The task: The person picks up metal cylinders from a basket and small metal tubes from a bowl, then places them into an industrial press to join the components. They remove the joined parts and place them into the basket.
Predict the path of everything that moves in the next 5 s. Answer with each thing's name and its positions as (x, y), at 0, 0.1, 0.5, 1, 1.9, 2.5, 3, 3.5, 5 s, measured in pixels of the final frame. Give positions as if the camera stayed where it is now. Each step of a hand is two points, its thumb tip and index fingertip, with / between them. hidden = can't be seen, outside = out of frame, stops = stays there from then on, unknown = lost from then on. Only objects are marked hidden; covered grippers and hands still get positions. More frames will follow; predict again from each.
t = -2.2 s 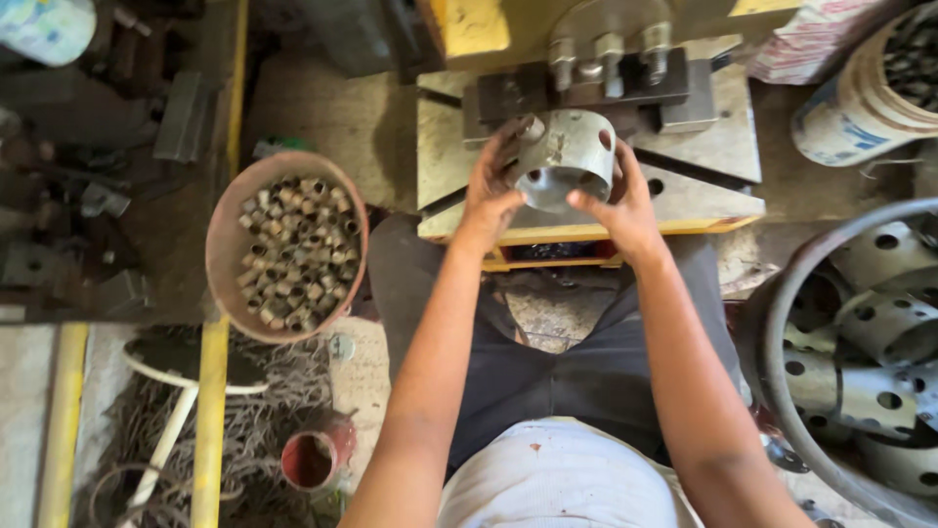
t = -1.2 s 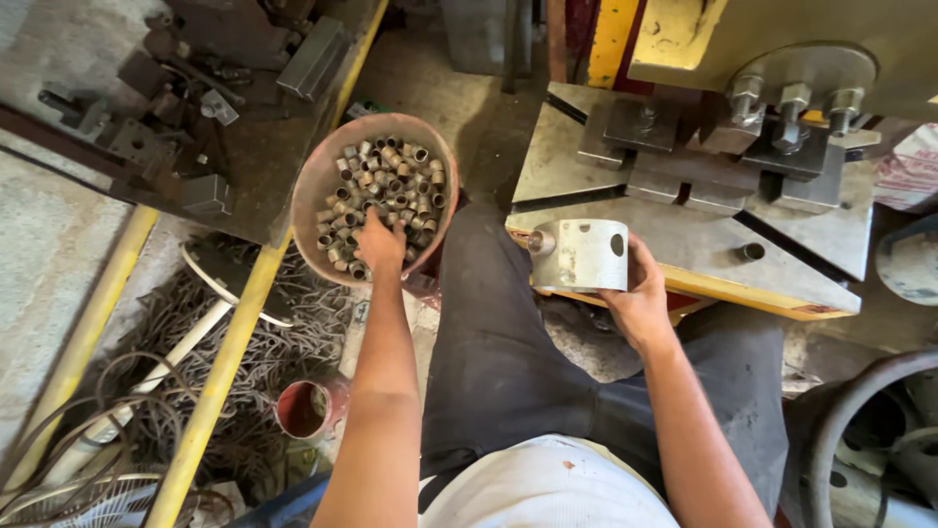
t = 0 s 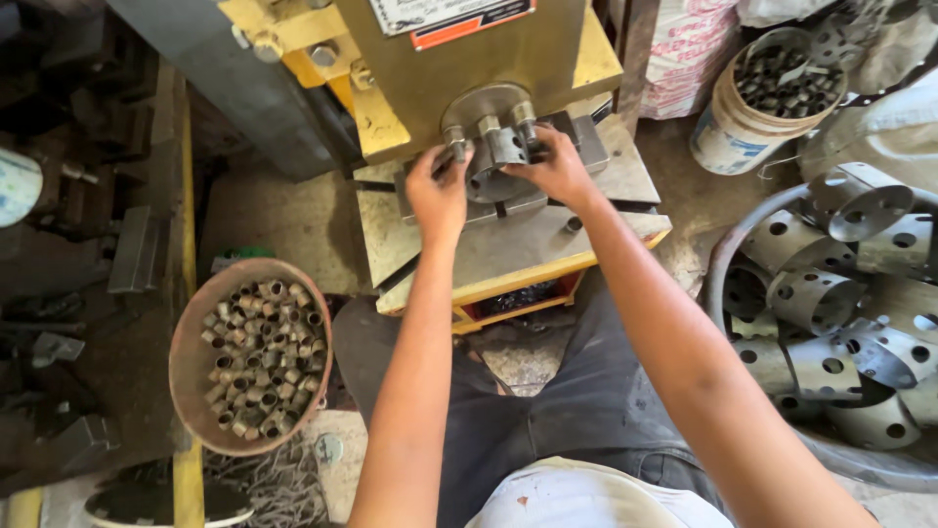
perforated metal cylinder: (498, 163) (497, 158) (499, 146) (500, 146) (497, 154) (496, 149) (496, 147) (497, 148) (523, 323)
small metal tube: (444, 158) (444, 156) hidden hidden hidden hidden hidden hidden (520, 291)
left hand: (469, 153)/(456, 149) (472, 144)/(458, 145) (477, 130)/(464, 142) (481, 129)/(462, 129) (487, 127)/(469, 139) (485, 169)/(446, 129) (483, 168)/(446, 124) (484, 167)/(447, 126) (500, 354)/(482, 286)
right hand: (503, 169)/(510, 140) (502, 167)/(508, 141) (502, 158)/(506, 133) (500, 156)/(509, 129) (508, 151)/(512, 117) (510, 149)/(515, 114) (512, 148)/(513, 116) (514, 148)/(514, 121) (549, 336)/(552, 280)

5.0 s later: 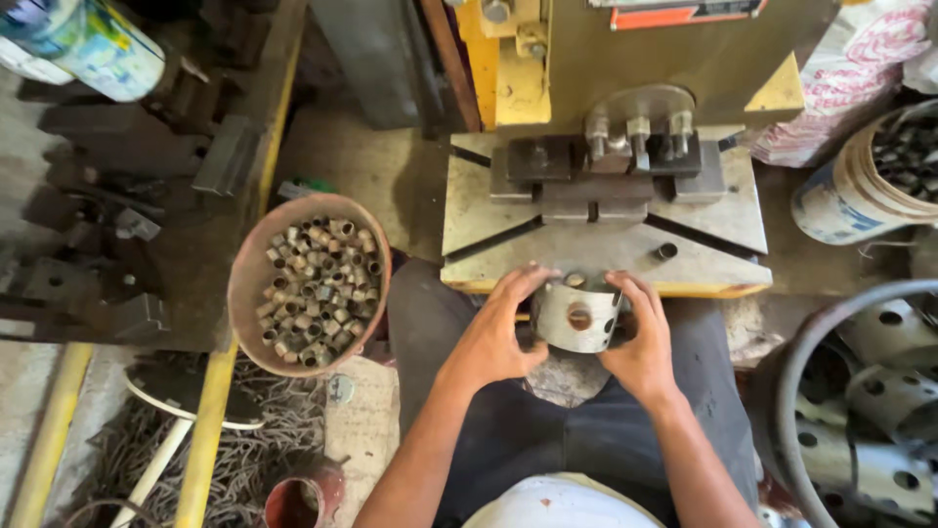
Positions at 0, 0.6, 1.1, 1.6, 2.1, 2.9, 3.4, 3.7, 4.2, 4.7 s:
perforated metal cylinder: (576, 314) outside outside outside outside hidden hidden hidden hidden hidden
perforated metal cylinder: hidden outside outside outside outside (400, 380) (472, 328) (473, 329) (506, 289) (561, 203)
small metal tube: hidden hidden hidden hidden hidden hidden hidden hidden (469, 260) (504, 182)
left hand: (540, 339)/(540, 267) (621, 374)/(647, 338) (794, 506)/(829, 493) (769, 456)/(787, 443) (670, 399)/(681, 369) (418, 371)/(417, 327) (326, 266)/(290, 257) (302, 282)/(277, 278) (480, 278)/(468, 244) (518, 194)/(506, 161)
right hand: (591, 331)/(610, 275) outside outside outside outside (439, 421)/(426, 321) (498, 341)/(497, 300) (499, 350)/(504, 292) (525, 321)/(545, 250) (576, 233)/(598, 163)

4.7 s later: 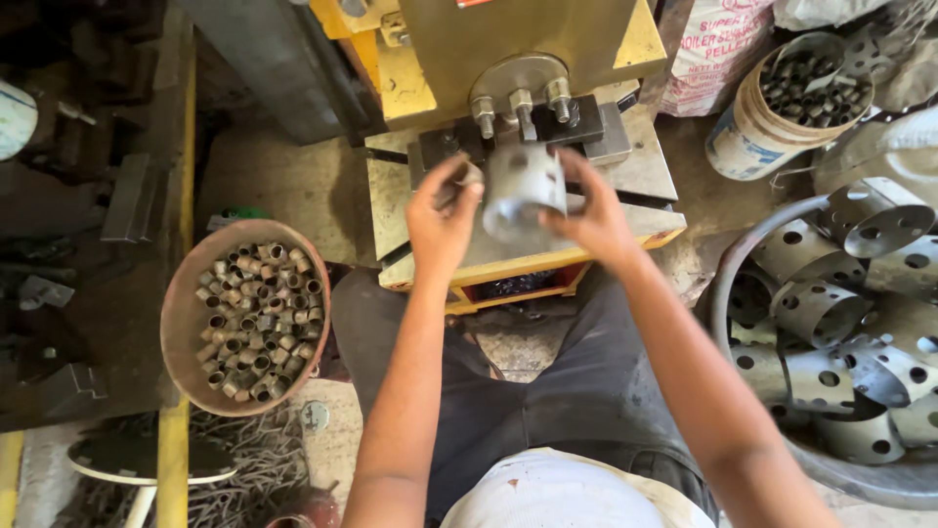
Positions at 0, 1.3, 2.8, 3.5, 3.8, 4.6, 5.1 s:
perforated metal cylinder: (523, 192) (537, 128) (537, 126) (531, 124) (535, 122) (513, 174) (446, 247)
small metal tube: (466, 176) hidden hidden hidden hidden (481, 159) (430, 225)
left hand: (481, 187)/(466, 155) (509, 112)/(480, 135) (515, 131)/(490, 108) (505, 147)/(465, 103) (508, 147)/(493, 117) (479, 208)/(440, 155) (314, 293)/(315, 281)
right hand: (542, 221)/(555, 151) (533, 140)/(538, 114) (534, 134)/(545, 104) (540, 130)/(545, 108) (543, 129)/(545, 115) (532, 207)/(555, 153) (486, 266)/(500, 212)

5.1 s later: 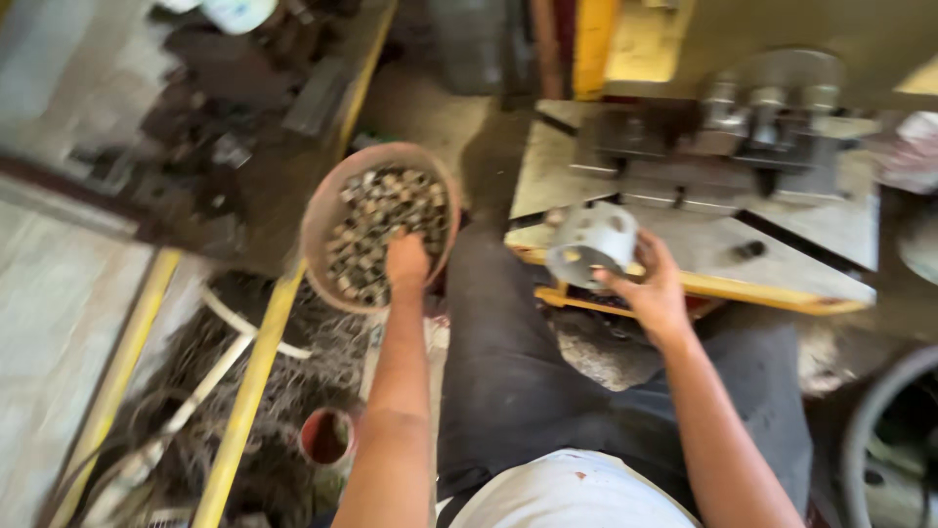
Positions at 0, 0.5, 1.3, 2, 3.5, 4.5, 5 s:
perforated metal cylinder: (592, 245) (671, 173) (703, 136) (700, 144) (701, 139) (695, 141) (710, 138)
small metal tube: hidden hidden (648, 117) hidden hidden (644, 129) (616, 176)
left hand: (416, 247)/(421, 237) (409, 228)/(397, 229) (685, 114)/(672, 115) (689, 115)/(664, 114) (692, 109)/(668, 117) (662, 151)/(656, 94) (673, 176)/(650, 104)
right hand: (599, 276)/(630, 228) (674, 206)/(723, 153) (706, 154)/(735, 122) (707, 151)/(736, 115) (723, 139)/(741, 123) (720, 146)/(733, 127) (701, 177)/(746, 130)

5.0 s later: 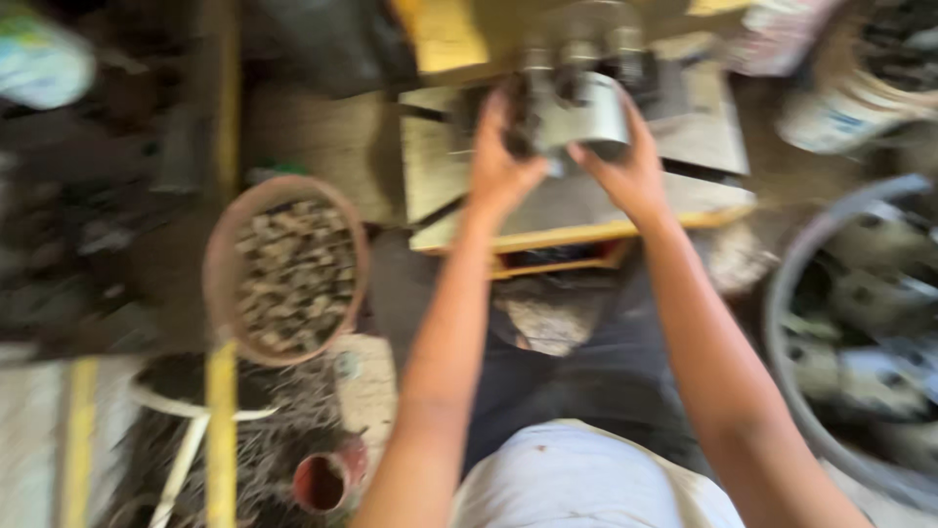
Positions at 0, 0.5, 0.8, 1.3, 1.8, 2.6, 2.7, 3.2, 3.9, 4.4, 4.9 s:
perforated metal cylinder: (576, 114) (526, 238) (506, 246) (533, 204) (558, 115) (577, 115) (574, 113) (573, 108) stops
small metal tube: (499, 170) (486, 219) (465, 229) (486, 193) (505, 104) hidden hidden hidden hidden hidden hidden
small metal tube: hidden hidden hidden hidden (343, 226) (520, 101) hidden hidden hidden hidden hidden
left hand: (550, 162)/(510, 92) (360, 251)/(352, 230) (355, 239)/(353, 232) (338, 248)/(335, 224) (365, 213)/(352, 216) (561, 91)/(534, 99) (557, 88)/(533, 97) (551, 86)/(535, 86) (564, 88)/(542, 99) (548, 106)/(518, 80) (548, 123)/(521, 69)
right hand: (579, 156)/(610, 98) (537, 259)/(551, 220) (515, 267)/(532, 228) (541, 228)/(574, 173) (567, 128)/(595, 88) (578, 127)/(602, 81) (578, 127)/(602, 81) (582, 116)/(606, 69) (586, 107)/(599, 76) stops

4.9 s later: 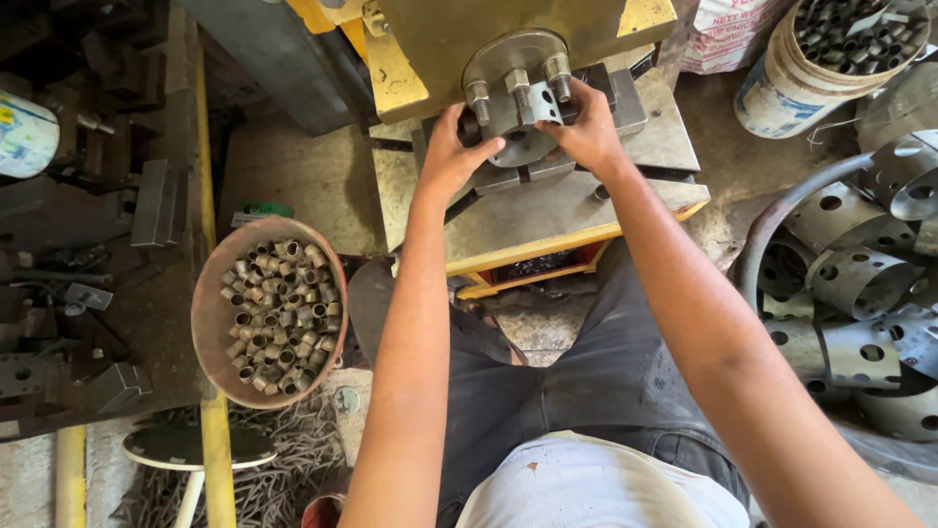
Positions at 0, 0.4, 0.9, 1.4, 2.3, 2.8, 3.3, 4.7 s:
perforated metal cylinder: (523, 122) (521, 124) (525, 121) (520, 197) (462, 301) (485, 246) (538, 165) (531, 128)
small metal tube: hidden hidden hidden (492, 171) (423, 289) hidden hidden hidden
small metal tube: hidden hidden hidden hidden (333, 302) (429, 212) (477, 154) hidden
left hand: (502, 144)/(470, 96) (500, 145)/(466, 99) (500, 142)/(471, 96) (489, 234)/(449, 161) (344, 300)/(318, 292) (439, 220)/(426, 200) (503, 146)/(494, 141) (522, 105)/(498, 111)
right hand: (538, 124)/(543, 92) (536, 123)/(541, 93) (537, 122)/(543, 90) (534, 229)/(550, 160) (488, 324)/(486, 269) (513, 273)/(524, 215) (540, 175)/(560, 136) (547, 127)/(556, 96)

